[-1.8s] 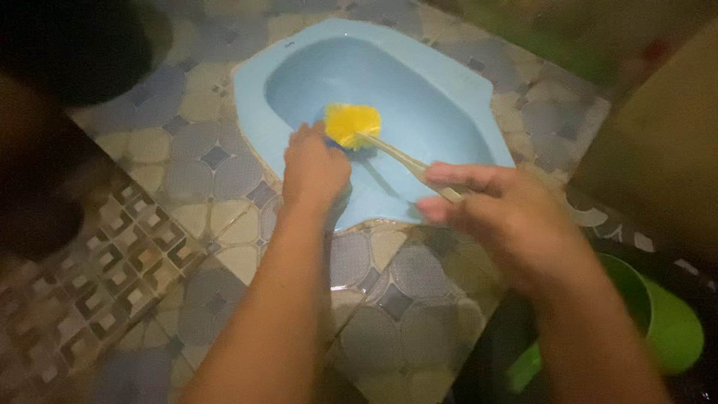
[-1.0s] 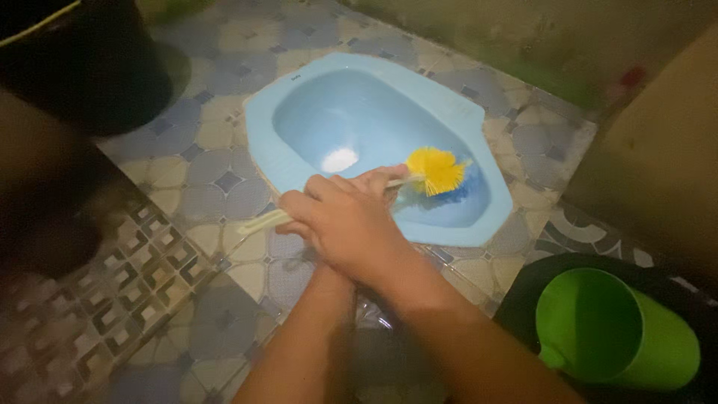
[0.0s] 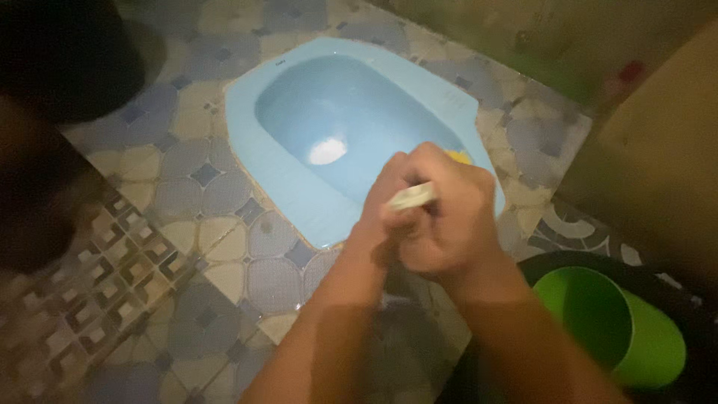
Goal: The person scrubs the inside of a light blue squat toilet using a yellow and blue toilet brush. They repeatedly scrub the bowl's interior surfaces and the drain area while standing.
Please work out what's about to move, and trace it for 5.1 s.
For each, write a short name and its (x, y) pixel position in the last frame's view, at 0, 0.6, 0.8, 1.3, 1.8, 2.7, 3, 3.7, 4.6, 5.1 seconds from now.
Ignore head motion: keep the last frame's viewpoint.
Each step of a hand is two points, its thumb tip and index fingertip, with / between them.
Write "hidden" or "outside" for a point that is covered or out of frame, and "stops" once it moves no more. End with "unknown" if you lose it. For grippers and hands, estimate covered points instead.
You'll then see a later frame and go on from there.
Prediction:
yellow and blue toilet brush: (440, 174) (462, 178) (444, 172) (447, 193) (381, 176) (463, 186) (356, 172) (360, 159) (381, 146) (380, 141)
left hand: (433, 182)/(443, 175) (458, 197)/(443, 194) (443, 191)/(433, 180) (308, 159)/(324, 126) (286, 163)/(290, 127) (268, 214)/(268, 184) (272, 209)/(271, 176) (263, 208)/(255, 180) (260, 205)/(255, 170) (268, 205)/(255, 179)
right hand: (380, 210)/(402, 206) (446, 217)/(458, 219) (547, 165)/(503, 171) (630, 103)/(576, 128) (545, 129)/(518, 155) (561, 64)/(547, 97) (449, 138)/(446, 163) (324, 175)/(345, 191) (400, 186)/(408, 207) (404, 179)/(405, 198)

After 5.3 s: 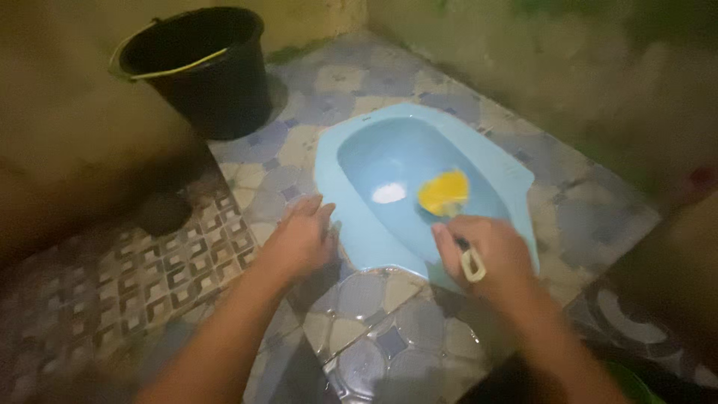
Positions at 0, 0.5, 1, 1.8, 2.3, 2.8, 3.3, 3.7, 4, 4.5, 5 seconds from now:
yellow and blue toilet brush: (451, 209) (416, 203) (412, 203) (434, 207) (419, 199) (425, 200) (441, 209) (457, 218) (415, 206) (447, 215) (449, 217)
left hand: (333, 232)/(328, 205) (324, 240)/(330, 206) (325, 241)/(331, 206) (332, 244)/(336, 210) (335, 241)/(335, 212) (331, 244)/(337, 212) (329, 247)/(336, 213) (329, 247)/(332, 215) (327, 247)/(334, 214) stops
right hand: (434, 233)/(453, 254) (395, 256)/(413, 263) (395, 246)/(409, 255) (440, 235)/(443, 243) (434, 208)/(434, 228) (419, 214)/(430, 234) (439, 200)/(441, 225) (521, 169)/(507, 194) (469, 191)/(454, 206) (508, 186)/(497, 207) (406, 220)/(419, 241)

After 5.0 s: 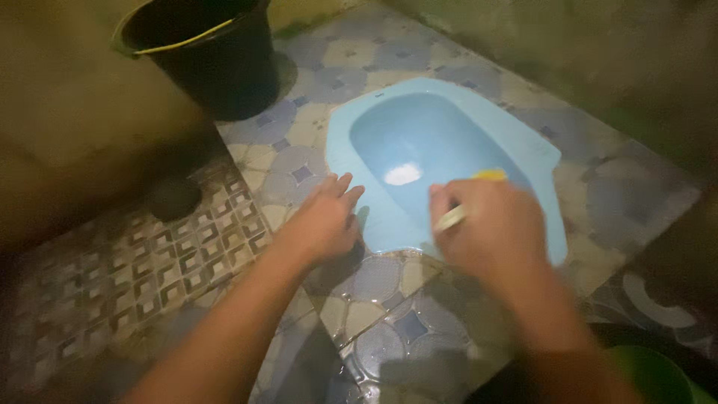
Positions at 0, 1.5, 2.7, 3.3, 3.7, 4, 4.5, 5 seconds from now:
yellow and blue toilet brush: (480, 189) (440, 169) (458, 190) (461, 198) (465, 191) (469, 185) (482, 208) (458, 179)
left hand: (351, 221)/(358, 187) (359, 220)/(363, 190) (374, 228)/(379, 199) (374, 225)/(378, 200) (373, 226)/(377, 199) (372, 229)/(378, 199) (362, 226)/(367, 196) (360, 227)/(363, 196)
right hand: (433, 192)/(446, 215) (410, 205)/(424, 218) (398, 210)/(414, 225) (399, 222)/(419, 238) (441, 219)/(457, 230) (455, 199)/(467, 224) (445, 222)/(461, 244) (444, 196)/(457, 219)

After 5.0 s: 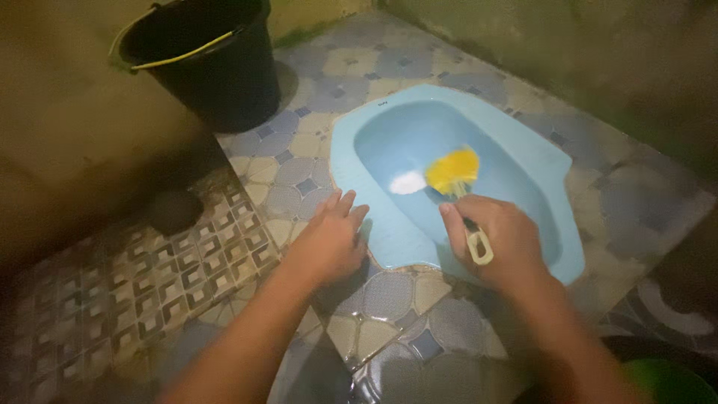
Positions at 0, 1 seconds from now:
right hand: (446, 206)/(460, 229) (419, 218)/(433, 231)

